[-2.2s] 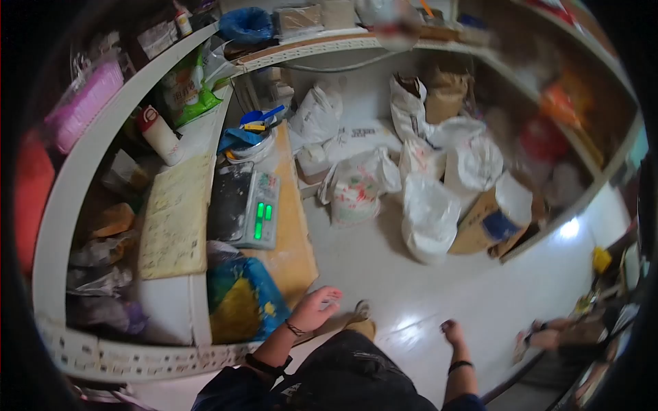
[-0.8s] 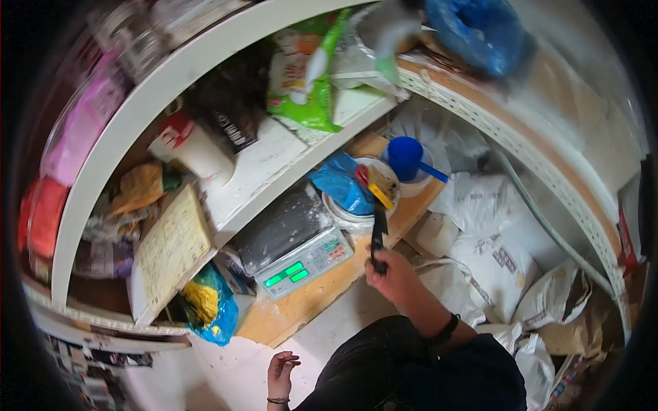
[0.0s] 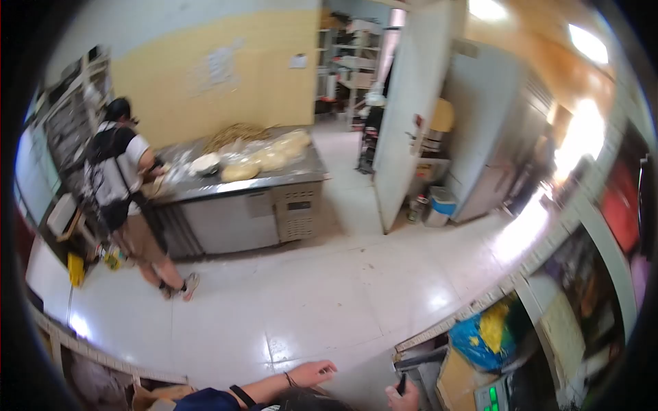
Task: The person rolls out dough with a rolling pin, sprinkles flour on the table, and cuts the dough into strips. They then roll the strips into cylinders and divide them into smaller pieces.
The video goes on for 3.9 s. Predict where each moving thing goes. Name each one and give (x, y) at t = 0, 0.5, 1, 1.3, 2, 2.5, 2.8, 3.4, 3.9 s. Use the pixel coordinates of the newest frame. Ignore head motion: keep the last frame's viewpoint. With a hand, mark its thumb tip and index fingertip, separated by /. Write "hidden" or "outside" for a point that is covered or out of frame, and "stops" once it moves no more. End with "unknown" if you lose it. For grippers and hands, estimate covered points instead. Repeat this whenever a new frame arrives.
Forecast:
black-handled knife: (401, 380) (300, 261) (233, 176) (203, 172) (185, 174) (188, 160) stops
left hand: (333, 376)/(334, 370) (261, 315)/(262, 313) (215, 360)/(216, 366) (228, 353)/(232, 358) (177, 271)/(177, 275) (180, 271)/(181, 275) (174, 280)/(175, 283) (172, 296)/(173, 300) (171, 275)/(172, 277)
right hand: (390, 385)/(392, 384) (308, 291)/(311, 286) (244, 189)/(244, 186) (208, 176)/(204, 178) (181, 183)/(186, 179) (186, 172)/(191, 169) (175, 170)/(176, 168) (190, 182)/(190, 183) (196, 190)/(197, 193)

